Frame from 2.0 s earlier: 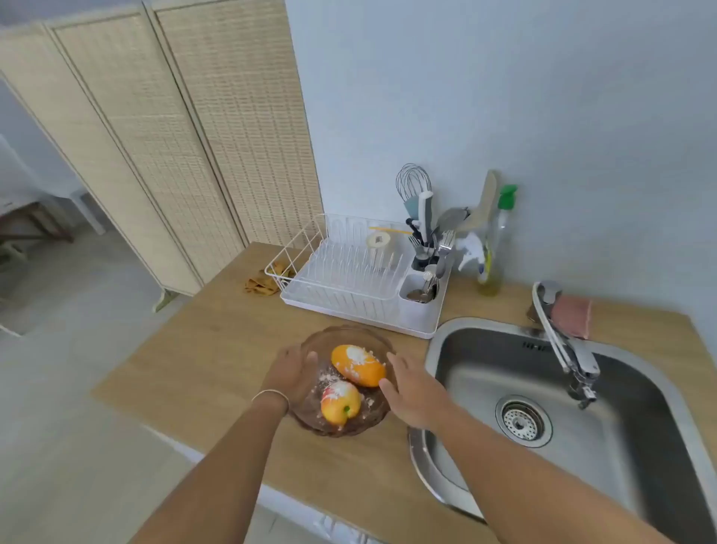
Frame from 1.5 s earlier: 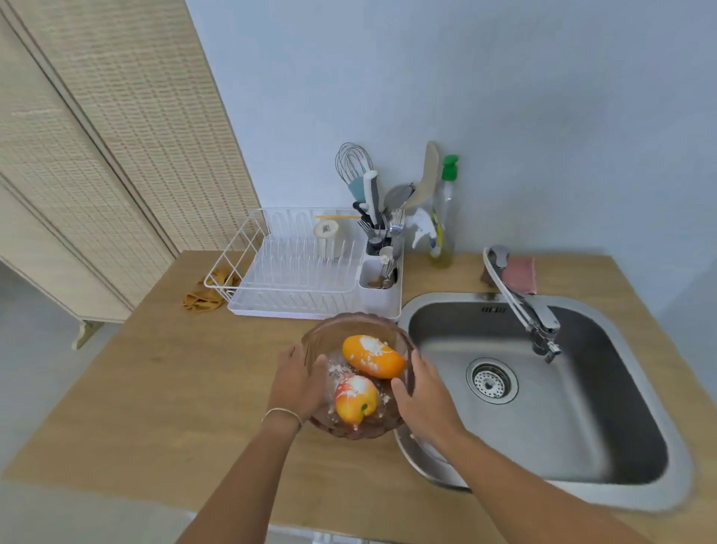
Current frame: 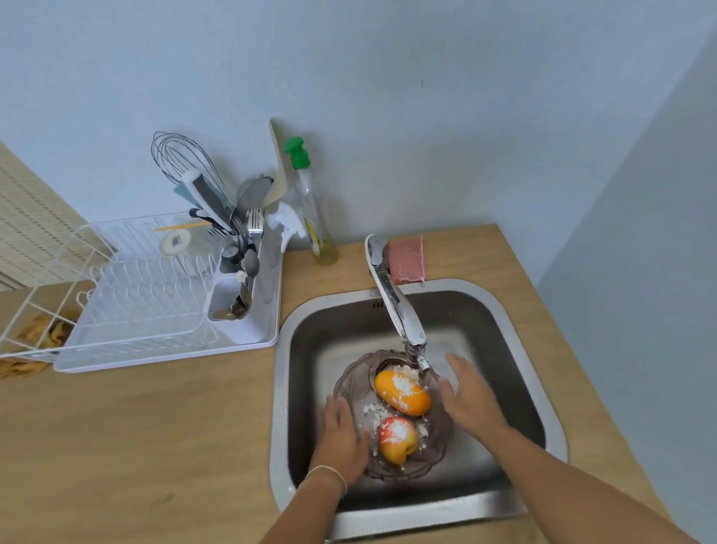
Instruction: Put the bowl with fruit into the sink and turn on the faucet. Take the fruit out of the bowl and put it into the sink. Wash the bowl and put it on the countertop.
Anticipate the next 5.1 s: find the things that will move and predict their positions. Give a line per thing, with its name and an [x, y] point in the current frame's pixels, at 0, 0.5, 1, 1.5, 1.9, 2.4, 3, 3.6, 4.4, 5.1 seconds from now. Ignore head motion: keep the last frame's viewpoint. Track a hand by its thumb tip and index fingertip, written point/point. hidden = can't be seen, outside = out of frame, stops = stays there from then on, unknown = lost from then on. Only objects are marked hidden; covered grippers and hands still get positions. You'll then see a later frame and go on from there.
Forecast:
yellow-orange mango: [402, 391] [402, 391] [402, 391] [402, 391] [402, 391] [402, 391] [402, 391] [380, 380] [440, 338] [451, 351]
red and yellow peach: [398, 439] [398, 439] [398, 439] [398, 439] [396, 438] [398, 435] [439, 355] [441, 376] stops
left hand: [366, 422]/[341, 391] [372, 428]/[357, 396] [372, 431]/[357, 397] [374, 431]/[361, 397] [380, 438]/[367, 402] [370, 437]/[364, 404] [377, 434]/[367, 400] stops
right hand: [440, 380]/[444, 361] [368, 265]/[369, 248] [374, 266]/[384, 260] [389, 257]/[388, 262] [396, 450]/[397, 416] [393, 452]/[398, 406] [437, 370]/[451, 346] [392, 401]/[384, 366] [444, 351]/[449, 330] [369, 273]/[374, 253]

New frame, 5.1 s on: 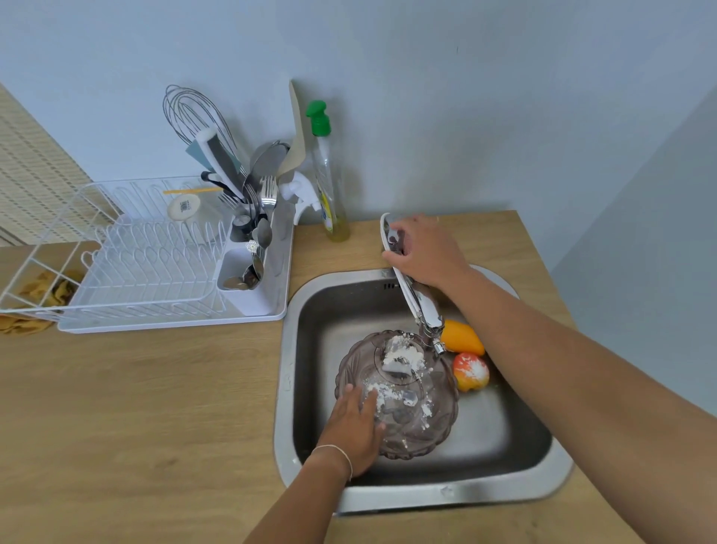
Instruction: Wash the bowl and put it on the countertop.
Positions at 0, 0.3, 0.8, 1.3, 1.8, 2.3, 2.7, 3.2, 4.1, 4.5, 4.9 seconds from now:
brown glass bowl with scalloped rim: [398, 394] [397, 394] [397, 393] [394, 398] [389, 407] [393, 405] [392, 407] [391, 406] [395, 404] [397, 407] [384, 403]
left hand: [382, 418]/[373, 382] [381, 417]/[372, 382] [384, 428]/[382, 399] [380, 443]/[373, 420] [384, 450]/[369, 399] [394, 449]/[360, 387] [390, 449]/[366, 401] [385, 445]/[361, 397] [379, 436]/[377, 411] [366, 412]/[362, 384] [369, 429]/[361, 394]
right hand: [386, 251]/[392, 232] [389, 245]/[394, 241] [413, 230]/[412, 231] [409, 443]/[406, 399] [410, 421]/[406, 382] [406, 446]/[402, 408] [399, 451]/[407, 418] [415, 451]/[413, 429] [395, 451]/[397, 445] [405, 453]/[411, 430] [417, 415]/[401, 381]

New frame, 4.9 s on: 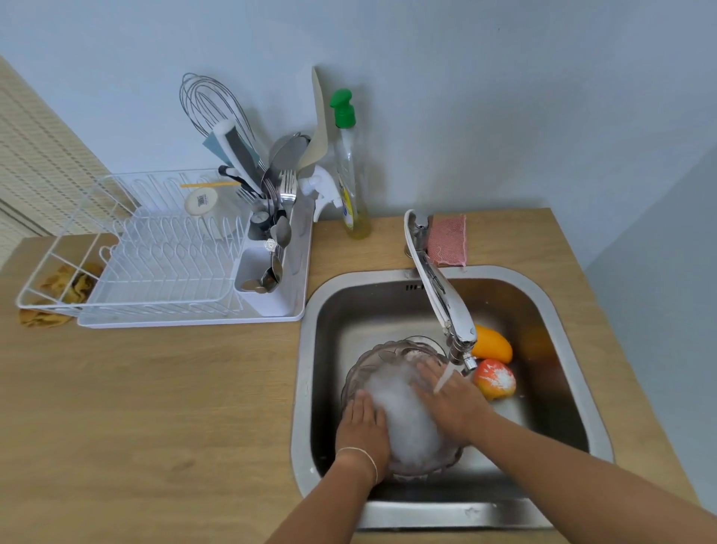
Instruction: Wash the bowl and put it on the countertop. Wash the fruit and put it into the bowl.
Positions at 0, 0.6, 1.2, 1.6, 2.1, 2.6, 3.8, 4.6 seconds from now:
brown glass bowl with scalloped rim: [403, 409] [402, 416] [407, 416] [409, 416] [404, 412] [390, 401] [216, 420] [190, 418]
left hand: [388, 437]/[380, 399] [385, 455]/[389, 408] [389, 447]/[393, 407] [380, 432]/[375, 373] [380, 412]/[352, 361] [394, 365]/[367, 318] [175, 434]/[134, 397] [193, 394]/[170, 367]
right hand: [438, 424]/[422, 387] [445, 478]/[430, 434] [447, 448]/[442, 417] [460, 435]/[443, 395] [416, 412]/[441, 378] [393, 409]/[415, 394] [245, 411]/[244, 386] [332, 440]/[318, 425]

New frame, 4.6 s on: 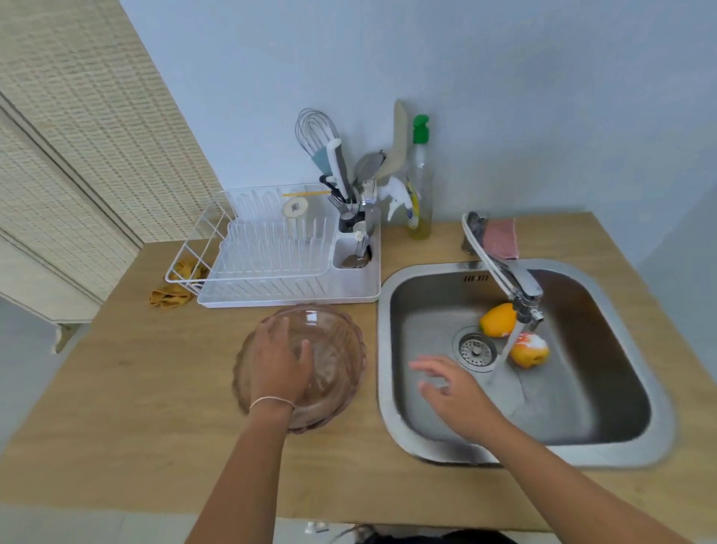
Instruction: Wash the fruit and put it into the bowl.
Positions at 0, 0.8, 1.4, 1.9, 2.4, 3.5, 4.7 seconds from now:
brown glass bowl with scalloped rim: [300, 367] [279, 377] stops
red and yellow peach: [529, 350] [526, 349] [503, 364] [485, 373] [497, 348] [495, 347] [486, 354]
left hand: [306, 344]/[286, 325] [470, 350]/[464, 329] [473, 365]/[473, 341] [468, 366]/[462, 344] [506, 353]/[494, 326] [504, 331]/[486, 330] [485, 351]/[473, 334]
right hand: [420, 384]/[408, 370] [525, 368]/[533, 342] [501, 380]/[507, 346] [495, 391]/[484, 357] [516, 330]/[501, 353] [521, 332]/[503, 358] [506, 344]/[500, 348]

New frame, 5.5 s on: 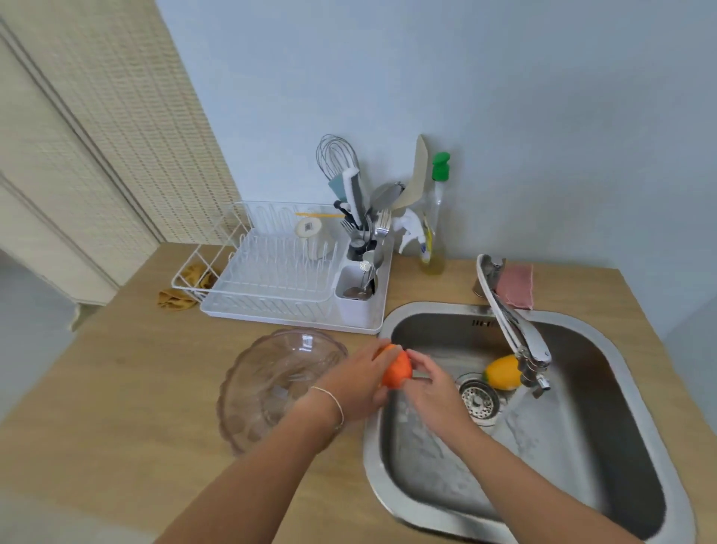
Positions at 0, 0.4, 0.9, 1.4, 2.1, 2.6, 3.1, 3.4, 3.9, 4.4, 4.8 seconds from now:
yellow-orange mango: [507, 372] [507, 372] [507, 372] [507, 372] [507, 372] [504, 379] [500, 386] [500, 408] [508, 404] [504, 406] [516, 416]
red and yellow peach: [393, 366] [306, 359] [252, 378] [277, 374] [303, 384] stops
left hand: [389, 383]/[399, 343] [303, 379]/[301, 338] [248, 397]/[242, 358] [274, 388]/[266, 349] [411, 373]/[412, 359] [480, 399]/[486, 384] [472, 408]/[472, 378] [496, 418]/[493, 375] [513, 390]/[499, 374] [499, 396]/[494, 382] [524, 393]/[508, 388]
right hand: [403, 383]/[403, 354] [308, 376]/[305, 340] [248, 389]/[248, 355] [279, 385]/[284, 346] [474, 415]/[472, 391] unknown

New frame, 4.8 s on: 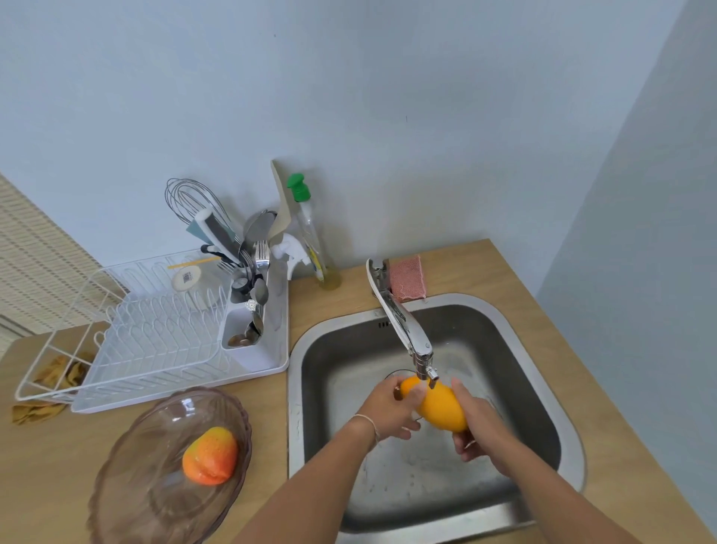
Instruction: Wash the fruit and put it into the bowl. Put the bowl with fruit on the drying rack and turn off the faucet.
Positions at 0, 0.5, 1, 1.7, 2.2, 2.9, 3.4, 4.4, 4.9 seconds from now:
brown glass bowl with scalloped rim: [171, 473] [171, 473] [171, 473] [171, 473] [171, 473] [193, 468] [179, 457] [128, 354] [167, 321]
yellow-orange mango: [435, 404] [430, 392] [409, 395] [352, 391] [173, 430] [171, 443] [154, 432] [101, 325] [146, 301]
red and yellow peach: [210, 457] [210, 457] [210, 457] [210, 457] [210, 457] [209, 472] [193, 460] [146, 357] [182, 319]
left hand: [426, 385]/[416, 383] [420, 382]/[418, 377] [383, 382]/[381, 387] [356, 382]/[346, 354] [147, 462]/[140, 426] [127, 456]/[121, 440] [102, 457]/[84, 451] [42, 345]/[52, 342] [111, 318]/[103, 321]
right hand: [452, 379]/[443, 415] [441, 396]/[449, 382] [438, 385]/[427, 420] [357, 420]/[362, 389] [203, 433]/[198, 395] [224, 421]/[230, 391] [224, 422]/[196, 414] [166, 325]/[161, 324] [174, 292]/[194, 293]

